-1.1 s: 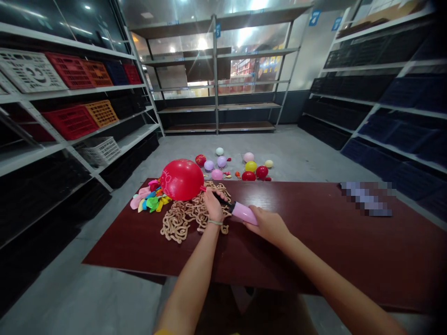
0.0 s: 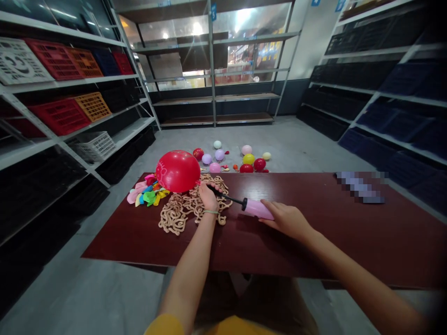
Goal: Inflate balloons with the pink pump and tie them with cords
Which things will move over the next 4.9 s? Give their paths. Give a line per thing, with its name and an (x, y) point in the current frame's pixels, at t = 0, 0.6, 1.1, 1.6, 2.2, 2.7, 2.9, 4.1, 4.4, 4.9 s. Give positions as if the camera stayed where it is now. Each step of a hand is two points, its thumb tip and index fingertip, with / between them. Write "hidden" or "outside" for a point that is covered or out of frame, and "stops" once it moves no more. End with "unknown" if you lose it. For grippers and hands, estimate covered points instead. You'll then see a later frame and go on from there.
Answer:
red Hello Kitty balloon: (178, 171) (175, 171) (177, 171) (173, 172) (167, 173) (170, 174) (169, 172) (155, 173) (157, 172) (211, 156)
pink hand pump: (256, 208) (247, 203) (232, 199) (247, 201) (256, 200) (245, 204) (258, 203) (239, 185) (226, 194) (235, 197)
right hand: (259, 218)/(260, 202) (253, 212)/(255, 198) (237, 208)/(240, 195) (253, 207)/(254, 194) (260, 208)/(261, 194) (250, 212)/(251, 197) (262, 212)/(263, 197) (247, 194)/(243, 182) (234, 201)/(226, 192) (255, 183)/(249, 180)

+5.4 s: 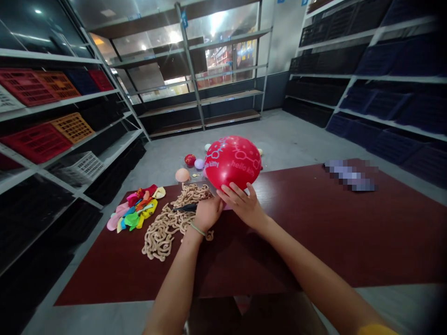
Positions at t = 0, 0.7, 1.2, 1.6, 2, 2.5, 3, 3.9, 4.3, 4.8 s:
red Hello Kitty balloon: (233, 164) (249, 172) (249, 170) (189, 158) (149, 176) (154, 176) (215, 166) (224, 168) (227, 171) (216, 171)
short beige cord: hidden hidden hidden hidden hidden (210, 178) (221, 166) (214, 189) (214, 193) (218, 192)
left hand: (222, 201)/(222, 204) (224, 197)/(226, 205) (226, 198)/(225, 201) (183, 186)/(185, 188) (173, 189)/(174, 189) (174, 187)/(175, 187) (209, 192)/(211, 192) (213, 194)/(216, 195) stops
right hand: (232, 200)/(218, 194) (236, 195)/(226, 193) (237, 196)/(225, 192) (216, 189)/(210, 188) (208, 189)/(205, 190) (211, 170)/(209, 173) (213, 150)/(209, 149) (216, 184)/(218, 188) (216, 187)/(214, 190) (225, 190)/(226, 192)

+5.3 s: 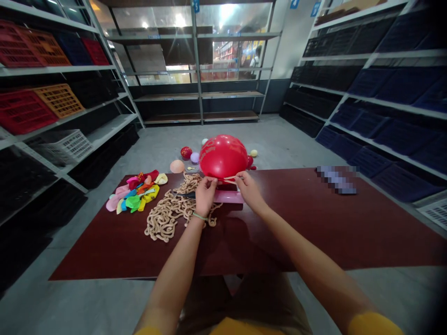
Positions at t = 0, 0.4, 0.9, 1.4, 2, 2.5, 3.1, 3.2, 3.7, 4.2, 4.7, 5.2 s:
red Hello Kitty balloon: (223, 157) (226, 164) (232, 167) (230, 167) (235, 166) (239, 171) (237, 168) (232, 165) (235, 163) (234, 164) (231, 164) (227, 159)
left hand: (218, 179)/(219, 182) (218, 181)/(219, 178) (225, 184)/(227, 184) (225, 181)/(226, 188) (231, 187)/(229, 195) (221, 178)/(225, 188) (218, 178)/(221, 182) (219, 179)/(221, 180) (230, 186)/(228, 187) (232, 189)/(229, 189) (225, 186)/(224, 187) (227, 187)/(225, 187)
right hand: (234, 177)/(235, 180) (233, 178)/(232, 179) (230, 172)/(229, 175) (229, 174)/(228, 174) (219, 177)/(217, 176) (230, 182)/(226, 179) (230, 180)/(226, 181) (231, 183)/(227, 183) (236, 184)/(231, 184) (235, 186)/(231, 187) (232, 188)/(229, 190) (233, 186)/(230, 185)

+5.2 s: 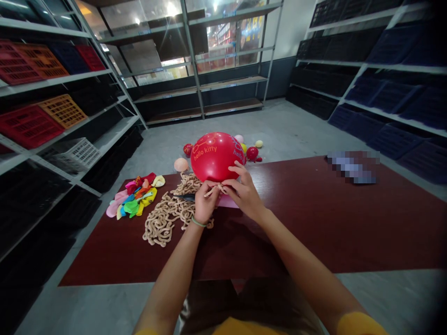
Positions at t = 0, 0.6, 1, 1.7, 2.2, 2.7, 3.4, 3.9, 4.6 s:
red Hello Kitty balloon: (218, 157) (220, 162) (223, 163) (223, 162) (224, 163) (229, 162) (235, 142) (220, 145) (220, 145)
short beige cord: (217, 188) (220, 187) (218, 184) (218, 185) (211, 182) (228, 196) (234, 180) hidden hidden
left hand: (220, 187)/(219, 187) (220, 185)/(220, 185) (216, 182)/(215, 185) (216, 183)/(216, 186) (210, 179)/(210, 183) (235, 195)/(233, 198) (229, 162)/(211, 142) (209, 162)/(209, 158) (162, 190)/(166, 187)
right hand: (226, 187)/(223, 185) (231, 185)/(228, 186) (232, 185)/(227, 183) (228, 184)/(227, 184) (235, 181)/(234, 175) (245, 172)/(265, 152) (250, 158)/(277, 136) (242, 162)/(240, 162) (189, 196)/(184, 197)

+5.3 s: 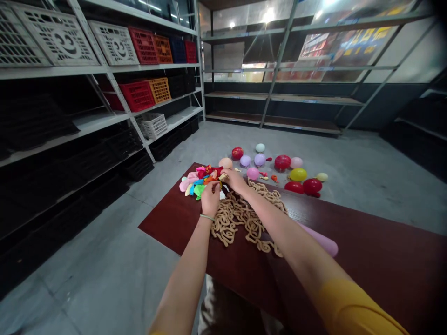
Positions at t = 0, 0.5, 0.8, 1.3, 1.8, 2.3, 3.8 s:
cream balloon: (223, 177) (243, 187) (280, 206) (299, 221) (300, 231) (295, 230) (264, 191)
left hand: (218, 185)/(220, 183) (225, 186)/(226, 183) (282, 197)/(281, 193) (301, 215)/(299, 216) (309, 225)/(308, 227) (303, 223)/(303, 225) (275, 189)/(288, 202)
right hand: (225, 179)/(221, 177) (247, 179)/(245, 182) (293, 195)/(289, 195) (330, 220)/(325, 210) (316, 226)/(304, 208) (309, 228)/(300, 215) (285, 185)/(281, 186)

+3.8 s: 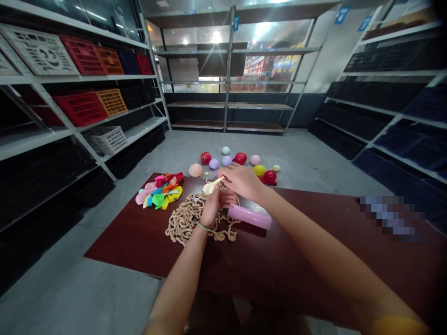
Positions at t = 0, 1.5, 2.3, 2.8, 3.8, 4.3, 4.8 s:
pink hand pump: (247, 216) (250, 208) (246, 207) (238, 207) (248, 211) (239, 210) (246, 210)
cream balloon: (210, 187) (196, 191) (206, 192) (195, 190) (174, 187) (193, 179) (190, 180)
left hand: (217, 184)/(231, 192) (206, 184)/(208, 180) (216, 183)/(221, 182) unknown
right hand: (224, 179)/(221, 180) (255, 217)/(248, 201) (250, 216)/(249, 199) (244, 218)/(243, 199) (258, 218)/(252, 203) (248, 219)/(245, 203) (254, 218)/(247, 202)

